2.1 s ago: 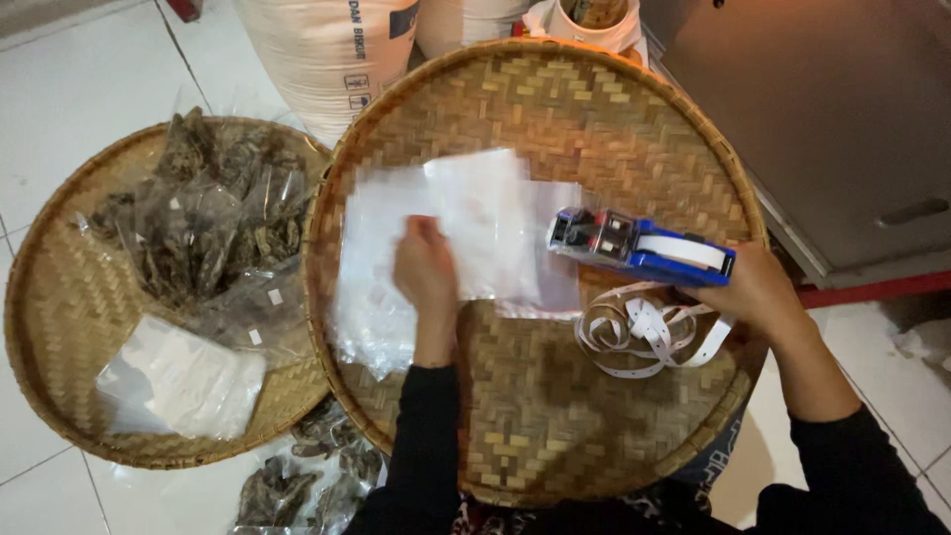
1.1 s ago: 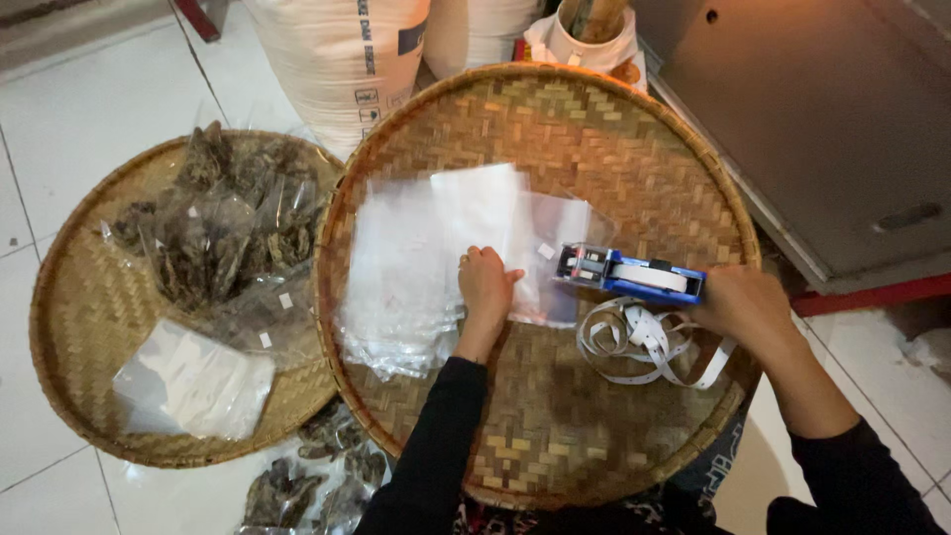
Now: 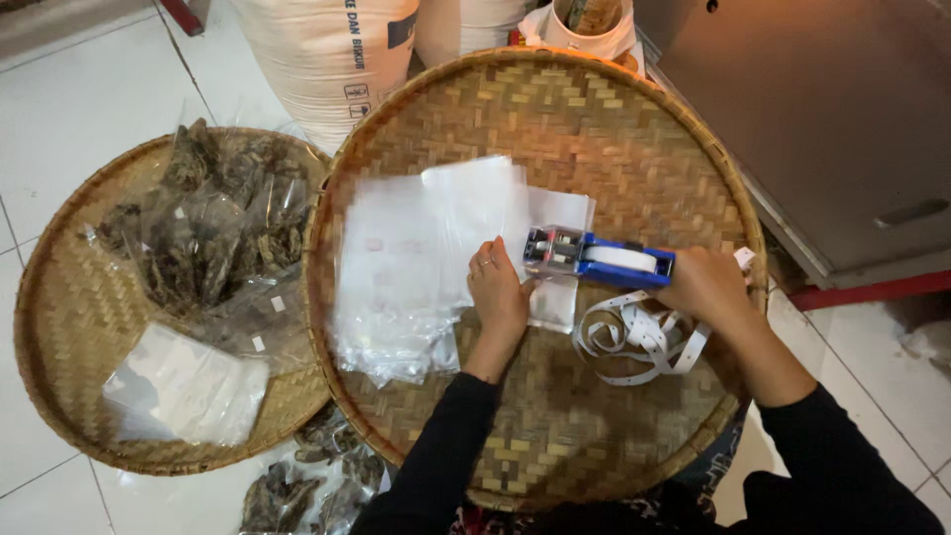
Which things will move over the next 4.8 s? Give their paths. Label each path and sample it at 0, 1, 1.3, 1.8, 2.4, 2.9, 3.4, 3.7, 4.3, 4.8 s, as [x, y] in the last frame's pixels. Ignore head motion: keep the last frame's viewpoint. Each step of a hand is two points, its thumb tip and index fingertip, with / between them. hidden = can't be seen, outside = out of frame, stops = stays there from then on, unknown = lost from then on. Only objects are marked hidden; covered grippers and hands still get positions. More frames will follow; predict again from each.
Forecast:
blue price label gun: [602, 259] [637, 270] [645, 258] [648, 258] [651, 250] [604, 268] [630, 273] [635, 276] [601, 264] [628, 279]
clear plastic bag: [550, 259] [542, 255] [543, 250] [539, 251] [391, 240] hidden hidden hidden hidden hidden
clear plastic bag: hidden hidden hidden hidden hidden [548, 260] [538, 256] [472, 239] hidden hidden
left hand: [534, 283]/[496, 241] [512, 257]/[503, 262] [512, 252]/[494, 267] [509, 257]/[491, 239] [382, 235]/[337, 231] [524, 278]/[492, 246] [520, 271]/[490, 250] [461, 237]/[453, 245] [524, 281]/[492, 248] [514, 276]/[496, 246]
right hand: [642, 288]/[656, 267] [681, 308]/[698, 289] [685, 292]/[699, 274] [686, 293]/[696, 268] [674, 290]/[697, 270] [652, 303]/[660, 280] [686, 305]/[698, 291] [679, 308]/[688, 286] [644, 298]/[670, 288] [674, 310]/[680, 288]

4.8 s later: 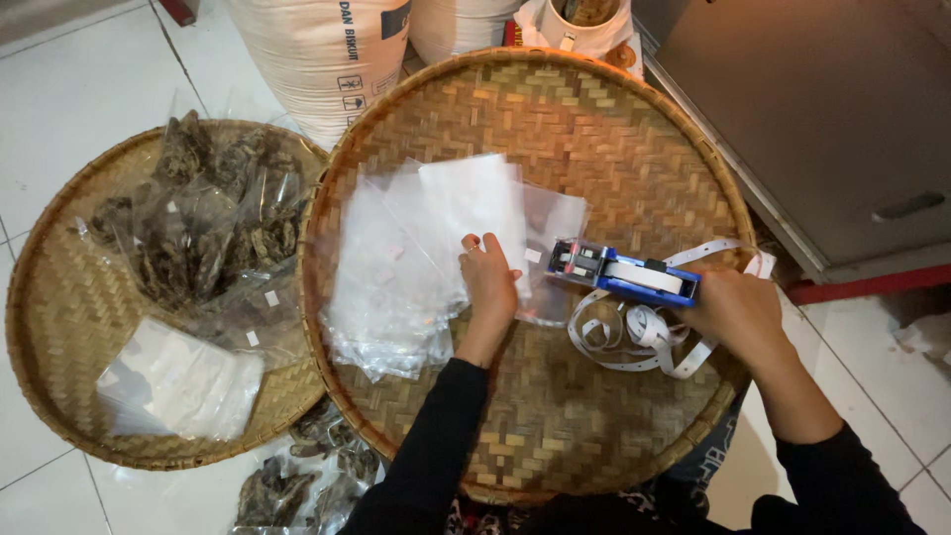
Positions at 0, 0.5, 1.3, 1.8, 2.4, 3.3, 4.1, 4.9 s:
blue price label gun: [624, 273] [633, 271] [618, 263] [630, 268] [640, 251] [630, 273] [632, 247] [627, 272]
clear plastic bag: [535, 254] [511, 245] hidden hidden hidden hidden hidden hidden
clear plastic bag: hidden hidden [539, 253] [536, 246] [432, 220] hidden hidden hidden
clear plastic bag: hidden hidden hidden hidden hidden [540, 254] [389, 238] hidden
left hand: [510, 271]/[492, 240] [489, 241]/[492, 246] [525, 276]/[496, 237] [511, 249]/[498, 254] [411, 229]/[391, 219] [520, 272]/[489, 240] [393, 236]/[338, 201] [502, 266]/[486, 239]

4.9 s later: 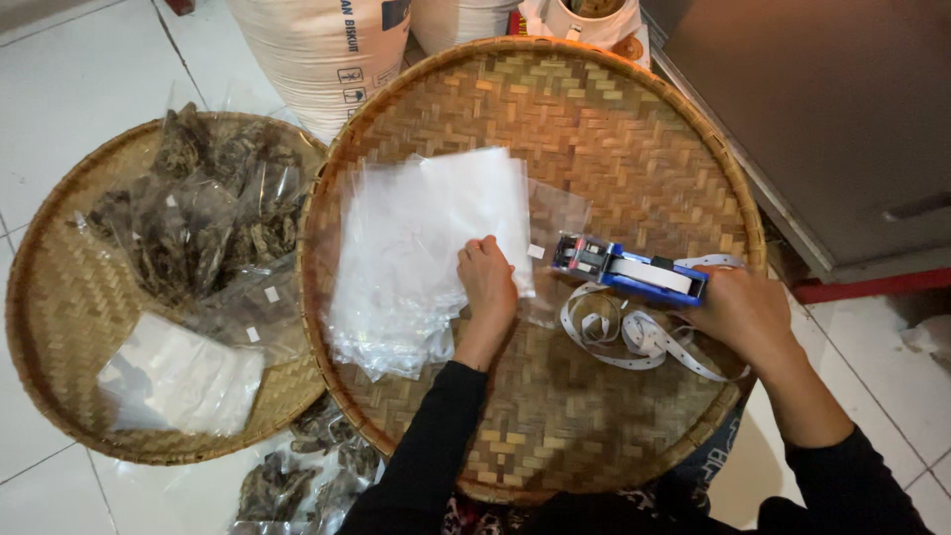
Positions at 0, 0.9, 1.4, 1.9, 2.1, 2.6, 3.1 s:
blue price label gun: [630, 270] [632, 236] [593, 253] stops
bunch of clear plastic bags: [392, 267] [392, 267] [395, 266] [389, 262] [388, 262] [383, 262] [457, 171]
clear plastic bag: [538, 250] [389, 223] hidden hidden hidden hidden hidden
left hand: [504, 262]/[488, 235] [412, 249]/[370, 213] [365, 243]/[310, 233] [351, 247]/[309, 237] [350, 248]/[315, 239] [342, 247]/[317, 239] [412, 238]/[394, 205]
right hand: [673, 310]/[684, 284] [659, 255]/[690, 245] [454, 239]/[469, 207] [430, 253]/[446, 230] [417, 259]/[442, 249] [412, 278]/[414, 253] [512, 226]/[514, 174]

